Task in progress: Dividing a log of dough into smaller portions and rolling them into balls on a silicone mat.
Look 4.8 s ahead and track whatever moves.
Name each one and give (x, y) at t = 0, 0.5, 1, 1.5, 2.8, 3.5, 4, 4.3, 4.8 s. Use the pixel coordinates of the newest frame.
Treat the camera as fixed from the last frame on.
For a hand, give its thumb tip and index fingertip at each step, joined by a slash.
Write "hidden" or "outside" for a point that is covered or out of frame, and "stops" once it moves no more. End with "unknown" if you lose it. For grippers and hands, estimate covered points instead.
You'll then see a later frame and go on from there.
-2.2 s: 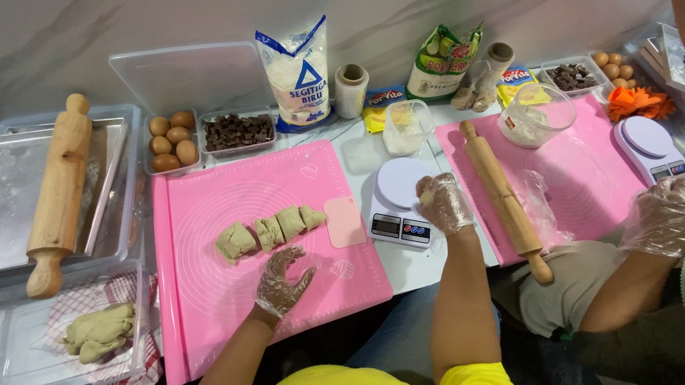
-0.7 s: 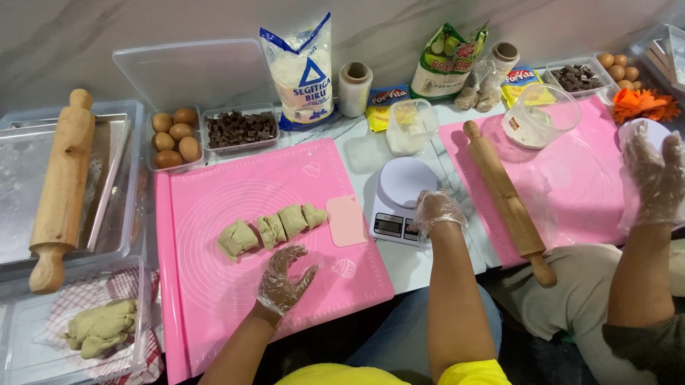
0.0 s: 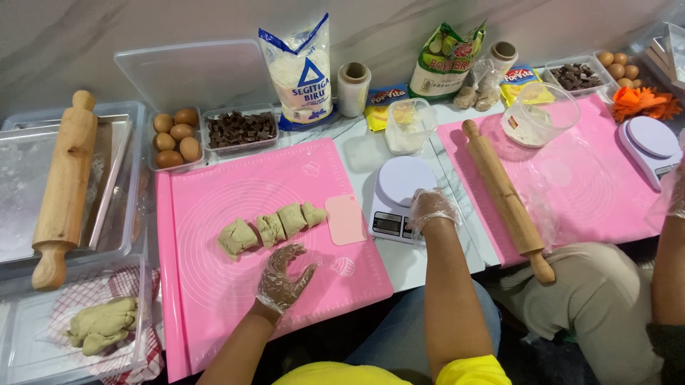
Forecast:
small pale dough ball: hidden hidden hidden hidden hidden (460, 179) (476, 170) (459, 158) (415, 176)
left hand: (308, 269)/(301, 246) (310, 278)/(301, 246) (309, 282)/(310, 252) (316, 271)/(323, 262) (326, 273)/(328, 260) stops
right hand: (414, 211)/(413, 209) (412, 201)/(429, 198) (386, 193)/(412, 177) (391, 193)/(399, 170) (411, 195)/(409, 182) (481, 129)/(454, 152) (500, 148)/(480, 148) (462, 151)/(464, 131) (408, 186)/(415, 167)

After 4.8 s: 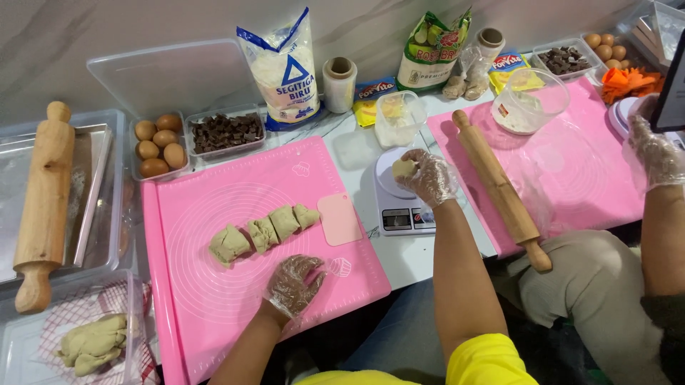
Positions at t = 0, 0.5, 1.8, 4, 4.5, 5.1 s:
small pale dough ball: (405, 170) (402, 172) (299, 257) (291, 273) (299, 271) (296, 267)
tiny dough scrap: hidden hidden hidden (303, 257) (319, 241) (337, 223)
left hand: (320, 274)/(321, 264) (318, 274)/(319, 261) (305, 262)/(294, 236) (297, 263)/(299, 263) (291, 264)/(297, 253) (309, 261)/(286, 235)
right hand: (398, 180)/(404, 160) (428, 143)/(442, 139) (297, 263)/(292, 239) (302, 240)/(302, 245) (339, 197)/(330, 196) (285, 278)/(281, 255)

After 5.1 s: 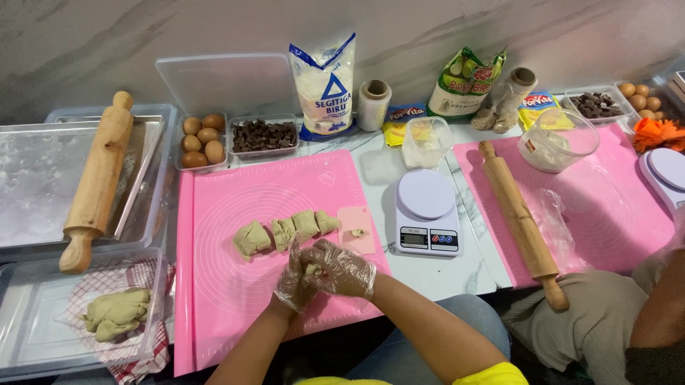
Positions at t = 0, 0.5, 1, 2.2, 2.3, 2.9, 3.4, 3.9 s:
small pale dough ball: (312, 271) (347, 229) (480, 195) (477, 197) (474, 195) (491, 188) (484, 194) (449, 182)
left hand: (323, 268)/(305, 240) (331, 281)/(289, 238) (325, 269)/(313, 244) (325, 269)/(318, 254) stops
right hand: (302, 279)/(300, 256) (343, 224)/(347, 218) (520, 167)/(491, 143) (519, 166)/(493, 158) (514, 166)/(499, 184) (508, 164)/(491, 147) (519, 186)/(491, 153) (438, 180)/(454, 171)

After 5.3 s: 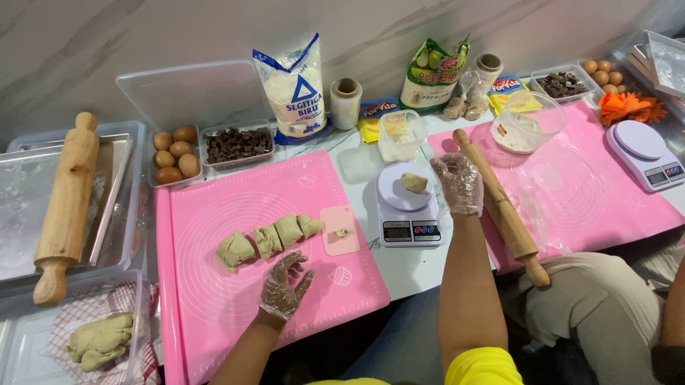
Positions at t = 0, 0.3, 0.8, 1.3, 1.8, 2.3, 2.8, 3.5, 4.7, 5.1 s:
small pale dough ball: (414, 183) (414, 183) (412, 182) (415, 184) (415, 184) (412, 183) (319, 242) (303, 279) (299, 287) (300, 284)
left hand: (312, 271)/(305, 257) (311, 272)/(305, 258) (311, 272)/(306, 258) (313, 273)/(304, 258) (317, 276)/(306, 260) (313, 275)/(302, 259) (322, 279)/(302, 244) (311, 280)/(314, 278) (304, 286)/(308, 273) (308, 282)/(309, 271)
right hand: (433, 160)/(440, 163) (435, 160)/(443, 158) (416, 173)/(423, 167) (424, 166)/(436, 150) (478, 152)/(485, 149) (408, 194)/(411, 175) (321, 243)/(315, 231) (302, 280)/(304, 281) (297, 292)/(289, 280) (307, 274)/(298, 276)

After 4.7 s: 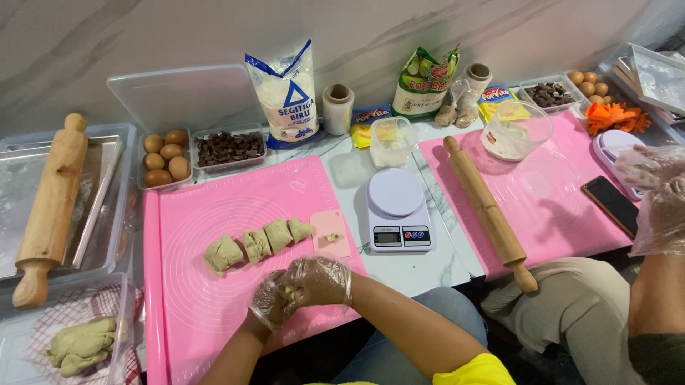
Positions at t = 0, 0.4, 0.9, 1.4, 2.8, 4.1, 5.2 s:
small pale dough ball: (290, 292) (291, 289) (286, 288) (277, 289) (286, 283) (423, 184) (403, 193)
left hand: (295, 291)/(299, 279) (299, 287)/(300, 276) (296, 285)/(297, 271) (280, 283)/(295, 278) (294, 277)/(262, 256) (303, 274)/(283, 253) (304, 276)/(286, 254)
right hand: (287, 297)/(280, 285) (298, 278)/(288, 281) (290, 283)/(291, 284) (291, 274)/(288, 266) (284, 298)/(271, 268) (446, 187)/(430, 182) (449, 164)/(444, 147)

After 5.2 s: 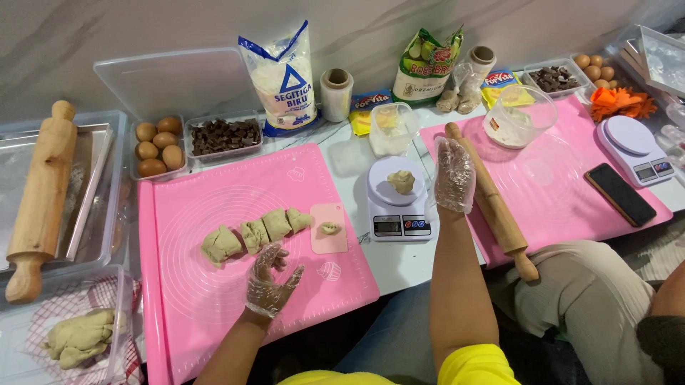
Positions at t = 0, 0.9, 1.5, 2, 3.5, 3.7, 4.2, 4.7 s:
small pale dough ball: (401, 182) (401, 182) (394, 185) (379, 189) (356, 228) (348, 217) (355, 214) (357, 223)
left hand: (300, 266)/(281, 245) (299, 266)/(284, 247) (302, 273)/(287, 248) (300, 276)/(289, 245) (304, 268)/(288, 249) (300, 265)/(287, 249) (298, 262)/(287, 252) (303, 267)/(294, 253)
right hand: (448, 152)/(444, 133) (433, 145)/(436, 137) (383, 190)/(386, 174) (376, 172)/(376, 174) (371, 192)/(359, 217) (366, 196)/(347, 207) (367, 193)/(356, 192) (377, 190)/(362, 209)

